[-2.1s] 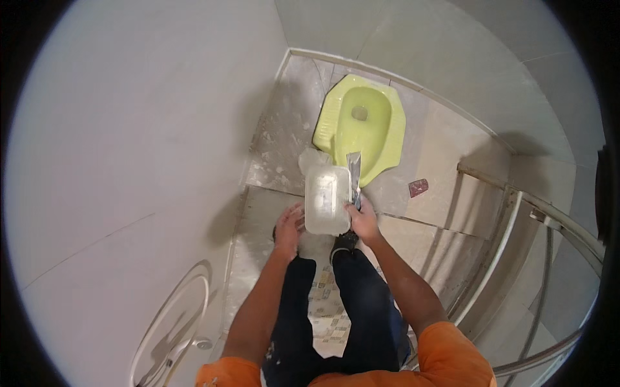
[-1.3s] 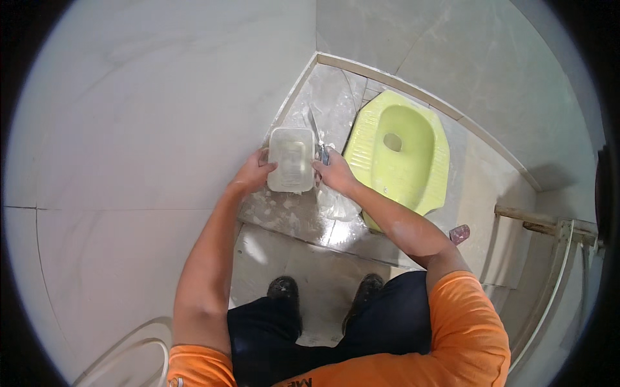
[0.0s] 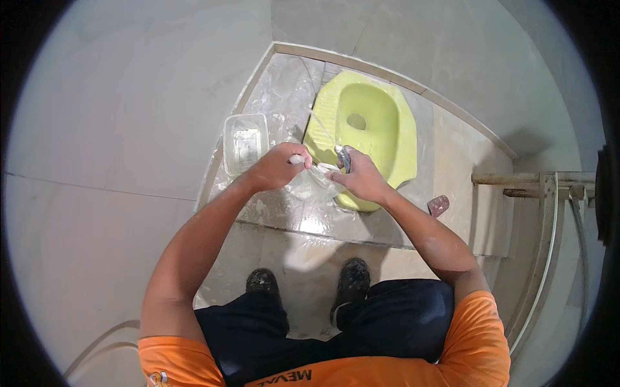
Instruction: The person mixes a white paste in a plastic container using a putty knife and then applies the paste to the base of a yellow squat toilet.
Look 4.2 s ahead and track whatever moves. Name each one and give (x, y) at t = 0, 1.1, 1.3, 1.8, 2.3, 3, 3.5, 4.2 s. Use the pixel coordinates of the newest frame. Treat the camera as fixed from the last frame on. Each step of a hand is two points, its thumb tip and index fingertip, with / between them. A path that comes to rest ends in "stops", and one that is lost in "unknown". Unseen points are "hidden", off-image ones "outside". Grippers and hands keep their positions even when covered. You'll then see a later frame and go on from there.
putty knife with black and red handle: (335, 144) (340, 185) (350, 167) (349, 156) (352, 184) (331, 195) (320, 208) (334, 199)
clear plastic bag of white powder: (318, 181) (319, 194) (324, 192) (324, 184) (321, 186) (307, 192) (304, 191) (312, 193)
left hand: (306, 169)/(304, 167) (283, 199)/(293, 198) (291, 200)/(305, 196) (295, 190)/(299, 186) (288, 184)/(288, 177) (277, 190)/(274, 188) (290, 175)/(284, 170) (299, 174)/(292, 182)
right hand: (334, 173)/(342, 161) (350, 203)/(359, 196) (356, 188)/(366, 183) (353, 177)/(362, 177) (362, 201)/(369, 198) (344, 211)/(344, 194) (328, 217)/(334, 210) (340, 197)/(348, 196)

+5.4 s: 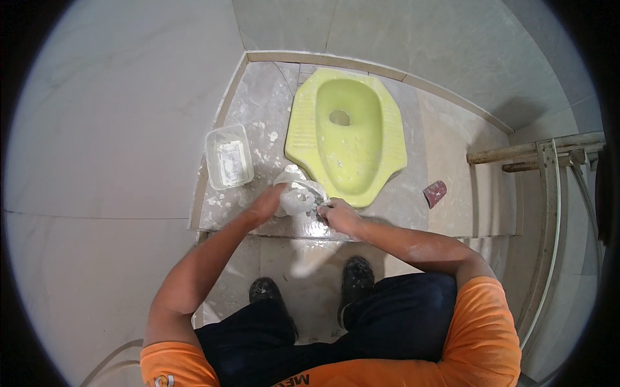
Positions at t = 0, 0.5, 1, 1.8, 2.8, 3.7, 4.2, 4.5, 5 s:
putty knife with black and red handle: (319, 203) (327, 197) (323, 197) (279, 158) (255, 163) stops
clear plastic bag of white powder: (297, 193) (295, 191) (284, 189) (275, 195) (275, 195) (275, 195) (299, 197) (302, 198) (286, 195)
left hand: (287, 184)/(292, 188) (274, 170)/(280, 146) (258, 176)/(278, 160) (220, 174)/(215, 161) (230, 185)/(215, 167) (253, 192)/(247, 176) (283, 211)/(290, 198) (303, 200)/(310, 184) (223, 174)/(214, 158)
right hand: (318, 211)/(322, 220) (336, 200)/(341, 208) (336, 200)/(341, 210) (295, 163)/(305, 178) (273, 174)/(274, 163) (273, 176)/(282, 152) (318, 191)/(319, 175) (311, 204)/(317, 192) (305, 205)/(283, 194)

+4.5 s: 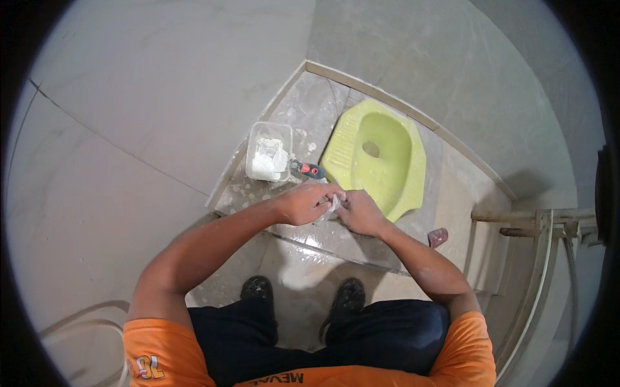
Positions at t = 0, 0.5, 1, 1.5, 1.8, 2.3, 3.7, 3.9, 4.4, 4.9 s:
translucent rectangular plastic container: (268, 152) (270, 151) (269, 153) (283, 146) (294, 124) outside hidden hidden hidden hidden
putty knife with black and red handle: (292, 164) (292, 164) (290, 166) (305, 167) (325, 159) hidden hidden hidden hidden hidden
clear plastic bag of white powder: (329, 208) (310, 202) (316, 203) stops
left hand: (329, 211)/(338, 198) (255, 165)/(252, 147) (255, 168)/(249, 170) (259, 158)/(264, 164) (255, 138)/(263, 148) outside unknown
right hand: (332, 216)/(339, 207) (322, 217)/(306, 201) (328, 206)/(324, 190) (336, 167)/(347, 139) (348, 141)/(348, 121) unknown

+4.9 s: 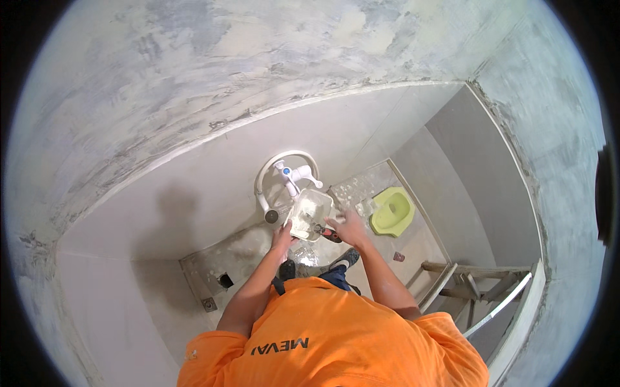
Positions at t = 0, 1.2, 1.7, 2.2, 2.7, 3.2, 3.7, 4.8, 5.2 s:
translucent rectangular plastic container: (308, 214) (346, 180) (347, 192) (340, 190) (345, 202) (356, 205) (358, 191) (368, 188) (366, 188)
putty knife with black and red handle: (316, 227) (382, 217) (380, 213) (376, 214) (370, 217) (377, 214) (386, 211) (380, 200) (375, 204)
left hand: (290, 220)/(293, 221) (322, 186)/(325, 188) (318, 192)/(321, 194) (316, 194)/(322, 199) (323, 183)/(324, 192) (340, 171)/(337, 185) (322, 178)/(339, 179) (331, 187)/(350, 183) (335, 188)/(350, 185)
right hand: (326, 219)/(337, 208) (384, 235)/(390, 226) (383, 235)/(390, 226) (379, 233)/(385, 225) (377, 235)/(382, 228) (384, 229)/(384, 223) (391, 224)/(386, 220) (383, 221)/(386, 216) (378, 220)/(381, 220)

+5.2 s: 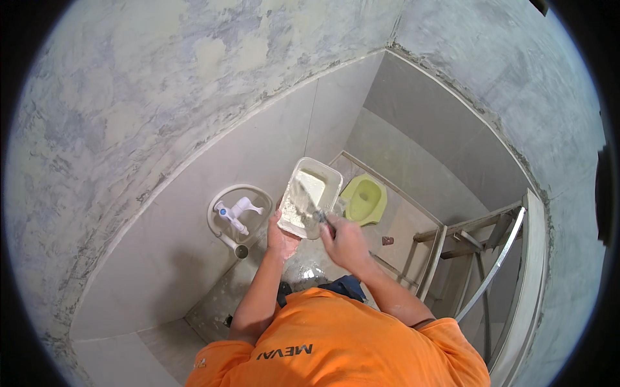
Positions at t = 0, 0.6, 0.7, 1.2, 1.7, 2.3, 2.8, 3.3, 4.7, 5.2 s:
translucent rectangular plastic container: (309, 197) (292, 205) (296, 206) (295, 196) (298, 197) (296, 196) (298, 204) (291, 203) (301, 215) (269, 234)
putty knife with black and red handle: (316, 213) (305, 226) (314, 209) (310, 226) (310, 216) (311, 217) (305, 228) (307, 231) (307, 232) (266, 245)
left hand: (277, 209)/(294, 200) (258, 217)/(279, 204) (260, 217)/(281, 204) (263, 210)/(283, 200) (267, 211)/(280, 203) (264, 212)/(276, 203) (267, 217)/(279, 207) (269, 217)/(267, 198) (264, 218)/(281, 212) (244, 239)/(263, 235)
right hand: (324, 227)/(329, 226) (321, 237)/(320, 228) (322, 230)/(323, 218) (326, 232)/(326, 227) (322, 229)/(323, 226) (323, 229)/(323, 222) (320, 237)/(320, 226) (315, 245)/(317, 237) (318, 245)/(320, 233) (270, 250)/(262, 235)

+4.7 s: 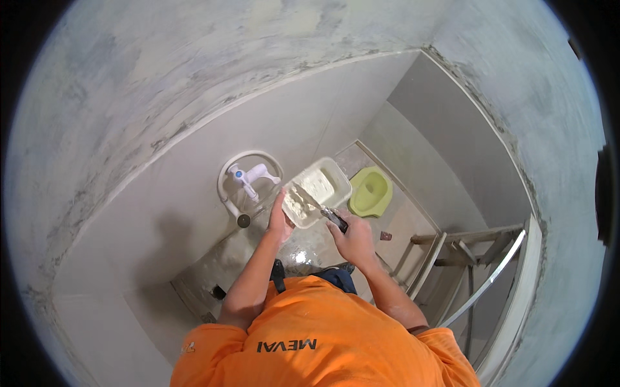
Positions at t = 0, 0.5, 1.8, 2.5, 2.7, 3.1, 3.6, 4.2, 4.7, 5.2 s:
translucent rectangular plastic container: (316, 193) (277, 207) (274, 204) (279, 203) (264, 198) (265, 203) (267, 202) (306, 202) (317, 179) (308, 177)
putty knife with black and red handle: (323, 209) (276, 216) (285, 216) (283, 216) (269, 214) (270, 207) (275, 214) (316, 211) (312, 206) (317, 206)
left hand: (278, 189)/(295, 186) (251, 208)/(271, 207) (248, 204)/(265, 200) (254, 206)/(271, 201) (243, 207)/(259, 198) (241, 205)/(257, 197) (244, 205)/(260, 197) (279, 202)/(293, 200) (287, 188)/(294, 177) (274, 182)/(278, 169)
right hand: (331, 224)/(335, 213) (280, 222)/(274, 205) (297, 224)/(302, 221) (296, 224)/(292, 207) (276, 218)/(264, 198) (278, 207)/(270, 182) (285, 215)/(286, 203) (319, 225)/(324, 222) (320, 219)/(324, 219) (322, 225)/(327, 221)

